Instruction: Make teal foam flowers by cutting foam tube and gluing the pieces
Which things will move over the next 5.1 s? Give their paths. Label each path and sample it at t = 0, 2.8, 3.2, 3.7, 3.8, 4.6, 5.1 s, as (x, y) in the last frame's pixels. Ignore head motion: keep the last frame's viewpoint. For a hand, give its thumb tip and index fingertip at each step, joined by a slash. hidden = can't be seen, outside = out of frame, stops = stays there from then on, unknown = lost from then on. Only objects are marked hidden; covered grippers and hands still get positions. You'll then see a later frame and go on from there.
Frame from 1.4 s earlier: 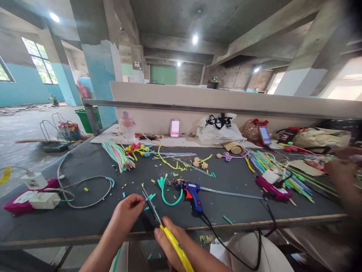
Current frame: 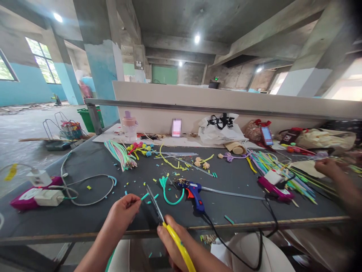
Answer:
scissors with yellow and red handles: (163, 222) (155, 227) (155, 226) (156, 225) (155, 224) (158, 221) (155, 227)
right hand: (159, 224)/(159, 232) (153, 229)/(152, 234) unknown

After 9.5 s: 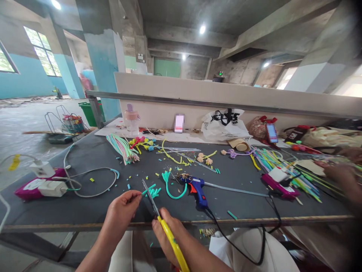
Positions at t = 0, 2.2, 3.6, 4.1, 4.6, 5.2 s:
scissors with yellow and red handles: (159, 217) (156, 221) (139, 176) (124, 170) (107, 163) (107, 163)
blue hot glue gun: (197, 186) (197, 186) (197, 186) (197, 186) (193, 186) (201, 176)
right hand: (155, 222)/(155, 226) (154, 226)/(154, 227) (126, 175)/(132, 174) unknown

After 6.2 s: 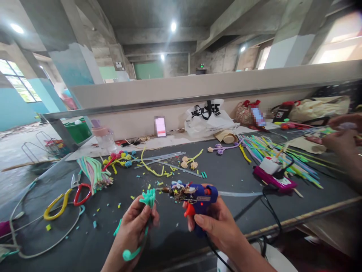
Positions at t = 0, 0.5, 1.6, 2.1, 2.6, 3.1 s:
teal flower with curved stem: (148, 209) (142, 205) (152, 203) (154, 201) (152, 203) (158, 206)
left hand: (153, 204)/(153, 206) (145, 199)/(150, 203) (155, 199)/(155, 204) (156, 197)/(160, 199) (157, 199)/(161, 198) (160, 200)/(161, 214)
right hand: (197, 218)/(198, 190) (187, 208)/(190, 188) (190, 203)/(194, 185) (185, 206)/(187, 189) (186, 210)/(188, 192) (184, 203)/(192, 185)

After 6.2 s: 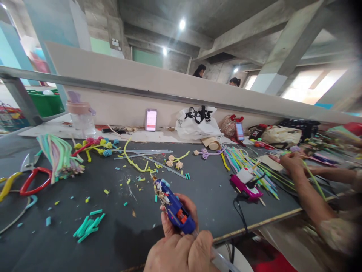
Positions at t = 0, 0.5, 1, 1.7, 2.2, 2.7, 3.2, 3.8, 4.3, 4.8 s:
blue hot glue gun: hidden hidden (179, 199) (171, 209) (164, 214) (162, 212) (164, 213) (165, 211) (165, 210) hidden
teal flower with curved stem: hidden hidden (147, 210) (128, 198) (128, 197) (127, 196) (127, 197) (127, 197) (128, 198) (130, 199)
left hand: (188, 216)/(208, 223) (195, 235)/(208, 222) (147, 222)/(145, 219) (132, 193)/(131, 192) (131, 193)/(129, 195) (131, 193)/(128, 196) (130, 193)/(128, 196) (130, 192)/(128, 196) (132, 193)/(129, 196) (133, 196)/(133, 198)

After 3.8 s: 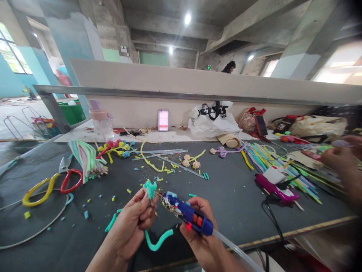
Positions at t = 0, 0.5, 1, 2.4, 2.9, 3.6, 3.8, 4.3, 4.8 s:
blue hot glue gun: (188, 214) (188, 213) hidden (197, 192) (172, 186) (178, 188) (191, 182) (193, 183) (188, 184)
teal flower with curved stem: (150, 199) (151, 199) (153, 201) (150, 202) (148, 205) (152, 208) (155, 209) (165, 210) (165, 212)
left hand: (152, 194)/(151, 198) (154, 195)/(152, 198) (156, 198)/(156, 199) (152, 196)/(154, 200) (151, 199)/(151, 204) (155, 201)/(155, 207) (159, 202)/(157, 207) (168, 204)/(167, 207) (169, 206)/(171, 207)

